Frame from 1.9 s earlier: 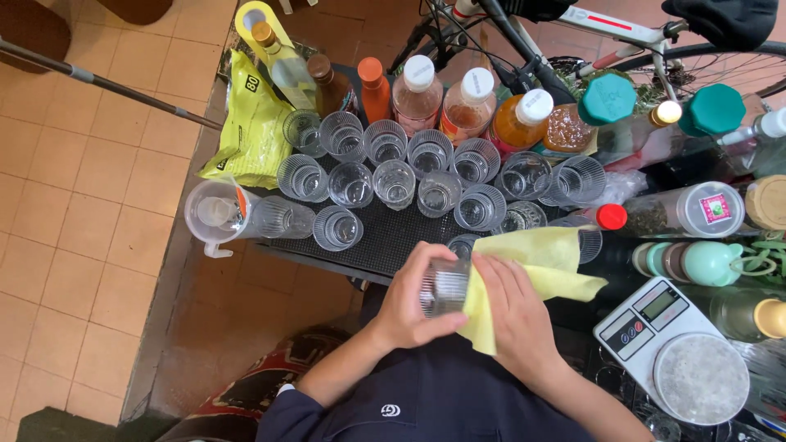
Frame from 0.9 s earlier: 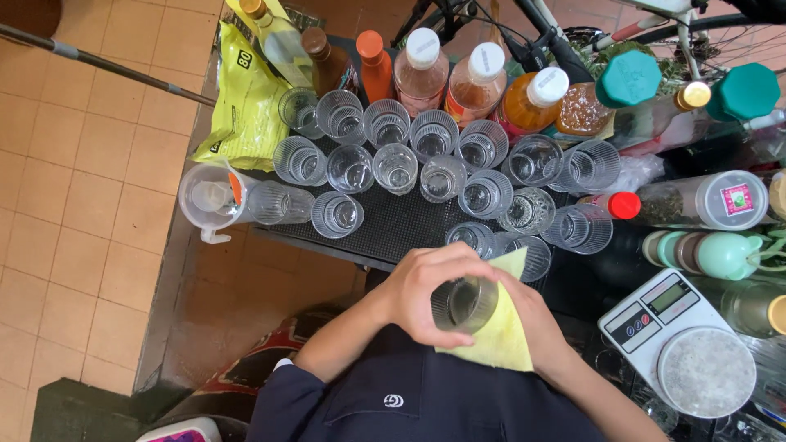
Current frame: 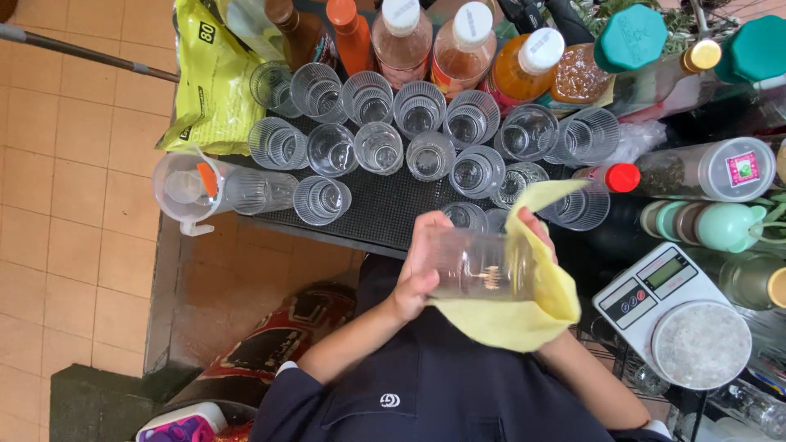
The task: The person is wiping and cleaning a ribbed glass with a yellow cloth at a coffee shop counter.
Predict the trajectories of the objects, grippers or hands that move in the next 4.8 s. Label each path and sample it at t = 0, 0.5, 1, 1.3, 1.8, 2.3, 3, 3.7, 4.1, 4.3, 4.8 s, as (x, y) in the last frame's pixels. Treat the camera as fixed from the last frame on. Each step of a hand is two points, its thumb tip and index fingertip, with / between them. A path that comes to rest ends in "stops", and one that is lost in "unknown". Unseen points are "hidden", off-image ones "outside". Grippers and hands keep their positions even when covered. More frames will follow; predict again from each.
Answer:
clear ribbed glass: (481, 265) (459, 335) (369, 334) (325, 327) outside (251, 433) (255, 355) (253, 376) (257, 434) (269, 422) (290, 378)
yellow cloth: (528, 307) (526, 353) (427, 336) (393, 319) (364, 376) (353, 388) (306, 374) (362, 354) (405, 335) (384, 317) (399, 356)
left hand: (435, 277)/(447, 222) (447, 375)/(484, 324) (378, 374)/(394, 302) (339, 361)/(333, 289) outside outside/(274, 415) (236, 377)/(249, 309) (219, 407)/(235, 322) outside/(240, 386) outside/(261, 384) (264, 400)/(274, 323)
right hand: (538, 225)/(509, 228) (500, 343)/(484, 296) (386, 376)/(392, 314) (351, 347)/(369, 297) (354, 418)/(329, 364) (327, 424)/(315, 365) (286, 353)/(274, 341) (320, 359)/(342, 320) (345, 338)/(370, 300) (338, 356)/(367, 314) (350, 374)/(389, 328)

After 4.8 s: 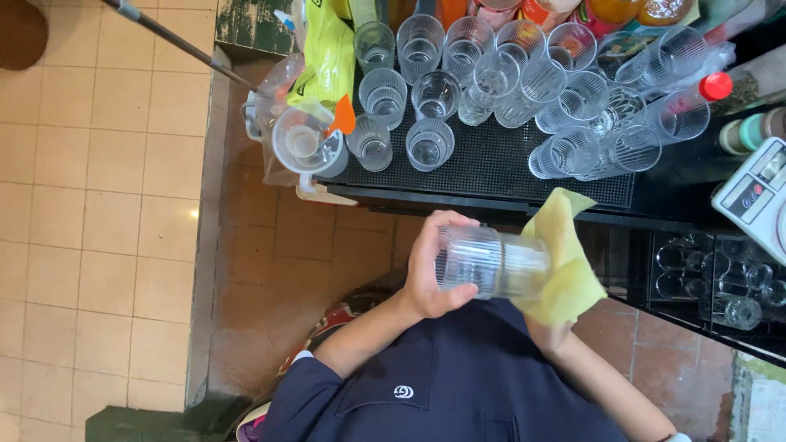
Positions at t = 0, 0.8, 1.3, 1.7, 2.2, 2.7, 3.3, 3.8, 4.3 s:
clear ribbed glass: (494, 264) (564, 184) (595, 155) (600, 130) (613, 132) (575, 134) (589, 134) (573, 140) (570, 151)
yellow cloth: (565, 260) (648, 179) (603, 216) (609, 198) (639, 175) (701, 113) (610, 184) (630, 161) (589, 186)
left hand: (472, 289)/(463, 220) (541, 187)/(538, 149) (590, 197)/(634, 125) (602, 170)/(633, 97) (595, 170)/(578, 116) (583, 179)/(567, 113) (573, 174)/(594, 88) (552, 128)/(535, 118) (543, 135)/(530, 132)
right hand: (516, 288)/(543, 242) (586, 216)/(609, 144) (591, 230)/(549, 190) (587, 218)/(550, 179) (596, 189)/(604, 120) (593, 166)/(584, 122) (574, 220)/(560, 198) (592, 224)/(591, 145) (581, 231)/(570, 229)

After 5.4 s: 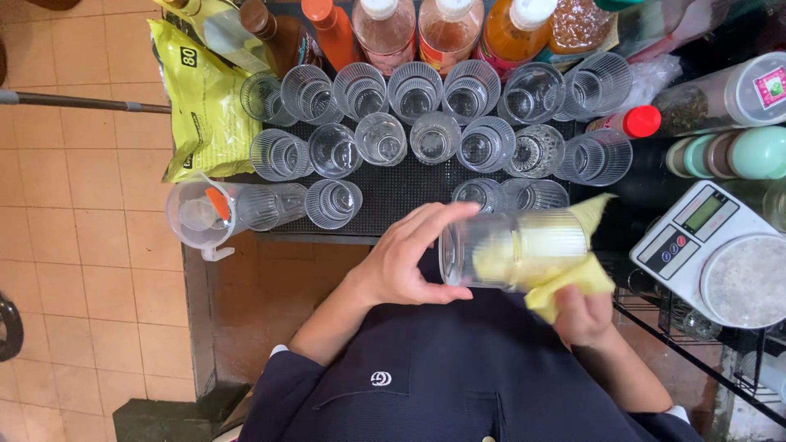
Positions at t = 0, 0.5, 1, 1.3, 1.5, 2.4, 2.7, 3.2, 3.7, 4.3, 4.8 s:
clear ribbed glass: (512, 250) (494, 250) (495, 244) (495, 237) (490, 236) (440, 230) (435, 225) (457, 263) (458, 241) (456, 260) (416, 207)
yellow cloth: (555, 260) (544, 258) (536, 251) (534, 248) (527, 245) (518, 197) (505, 214) (481, 195) (476, 228) (488, 258) (486, 210)
left hand: (469, 298)/(468, 209) (456, 265)/(458, 203) (461, 292)/(452, 212) (434, 253)/(444, 187) (449, 269)/(442, 198) (445, 269)/(437, 183) (457, 279)/(427, 186) (470, 309)/(447, 211) (463, 293)/(450, 192) (431, 300)/(476, 202) (431, 239)/(390, 162)
right hand: (561, 298)/(547, 272) (519, 306)/(514, 280) (558, 247)/(529, 233) (518, 279)/(506, 254) (526, 268)/(511, 247) (522, 278)/(489, 233) (486, 318)/(452, 254) (486, 323)/(487, 216) (460, 295)/(453, 209) (512, 301)/(443, 224) (446, 274)/(439, 238)

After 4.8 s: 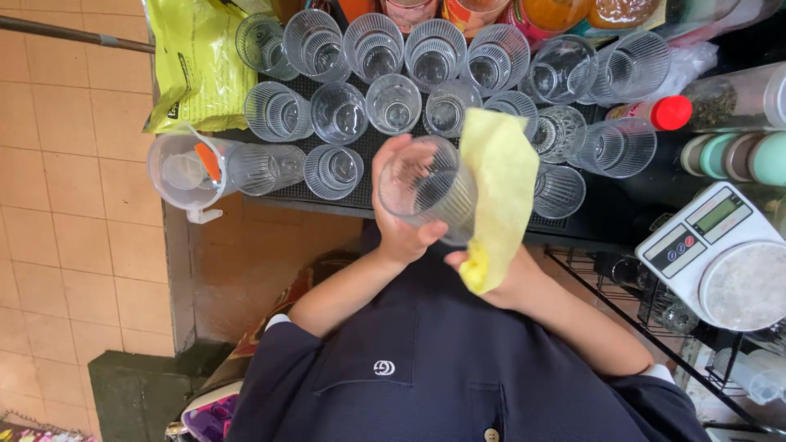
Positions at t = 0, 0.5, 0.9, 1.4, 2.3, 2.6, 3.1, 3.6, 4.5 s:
clear ribbed glass: (429, 188) (394, 181) (444, 222) (475, 220) (473, 234) (437, 267) (387, 314) (356, 323) (348, 329)
yellow cloth: (499, 194) (535, 169) (478, 248) (496, 233) (502, 247) (465, 275) (444, 305) (387, 325) (407, 313)
left hand: (444, 224)/(402, 136) (420, 217)/(368, 137) (456, 265)/(452, 176) (497, 261)/(493, 170) (439, 262)/(452, 199) (383, 276)/(413, 210) (345, 337)/(359, 280) (288, 336)/(344, 288) (308, 347)/(313, 285)
right hand: (451, 259)/(446, 221) (545, 217)/(540, 197) (474, 301)/(456, 246) (484, 260)/(487, 252) (522, 230)/(489, 224) (467, 291)/(461, 265) (458, 304)/(441, 299) (381, 354)/(379, 325) (407, 337)/(407, 310)

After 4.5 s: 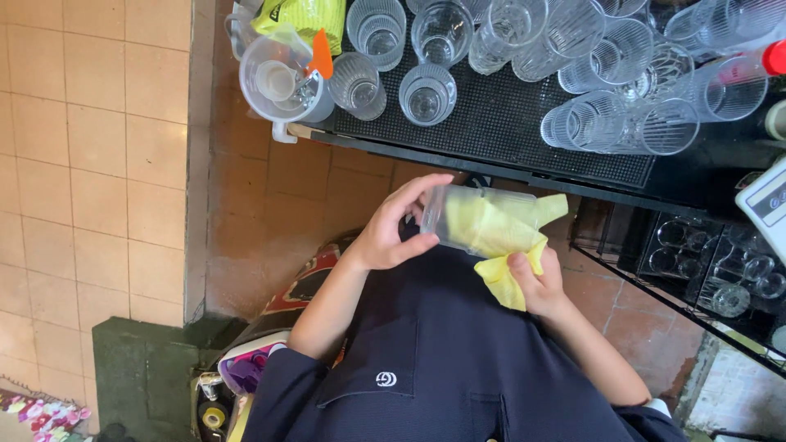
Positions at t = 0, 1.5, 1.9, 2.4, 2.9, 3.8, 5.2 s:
clear ribbed glass: (481, 222) (665, 116) (657, 119) (663, 72) (650, 93) (622, 97) (641, 94)
yellow cloth: (506, 239) (635, 176) (680, 135) (649, 156) (638, 157) (602, 167) outside
left hand: (436, 240)/(444, 179) (621, 144)/(623, 71) (614, 107)/(604, 99) (604, 126)/(647, 38) (610, 113)/(592, 51) (577, 147)/(629, 55) (648, 135)/(649, 48)
right hand: (511, 259)/(500, 242) (648, 190)/(624, 172) (648, 175)/(654, 120) (665, 128)/(629, 125) (637, 166)/(623, 121) (622, 166)/(590, 152) outside

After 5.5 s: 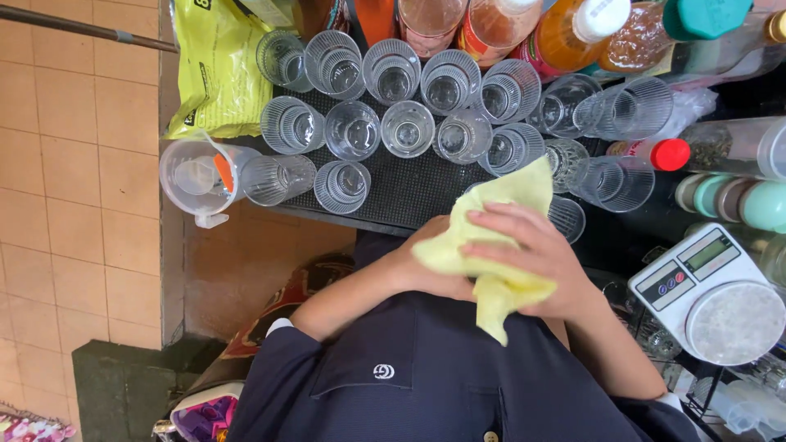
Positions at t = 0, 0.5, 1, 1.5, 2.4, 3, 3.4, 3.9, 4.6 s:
clear ribbed glass: (473, 252) (484, 232) (451, 214) (481, 273) (472, 251) (455, 251) (456, 238) (469, 218) (577, 228)
yellow cloth: (497, 233) (553, 243) (505, 260) (488, 218) (486, 261) (490, 276) (482, 277) (464, 293) (536, 217)
left hand: (491, 300)/(508, 258) (489, 283)/(491, 191) (466, 249)/(454, 167) (482, 319)/(495, 223) (429, 261)/(504, 190) (435, 279)/(479, 190) (459, 279)/(473, 187) (489, 262)/(470, 171) (437, 251)/(457, 174)
right hand: (481, 294)/(466, 252) (518, 252)/(508, 222) (503, 232)/(483, 218) (482, 308)/(476, 218) (488, 270)/(458, 236) (489, 295)/(431, 236) (467, 300)/(439, 221) (448, 274)/(467, 186) (510, 242)/(506, 201)

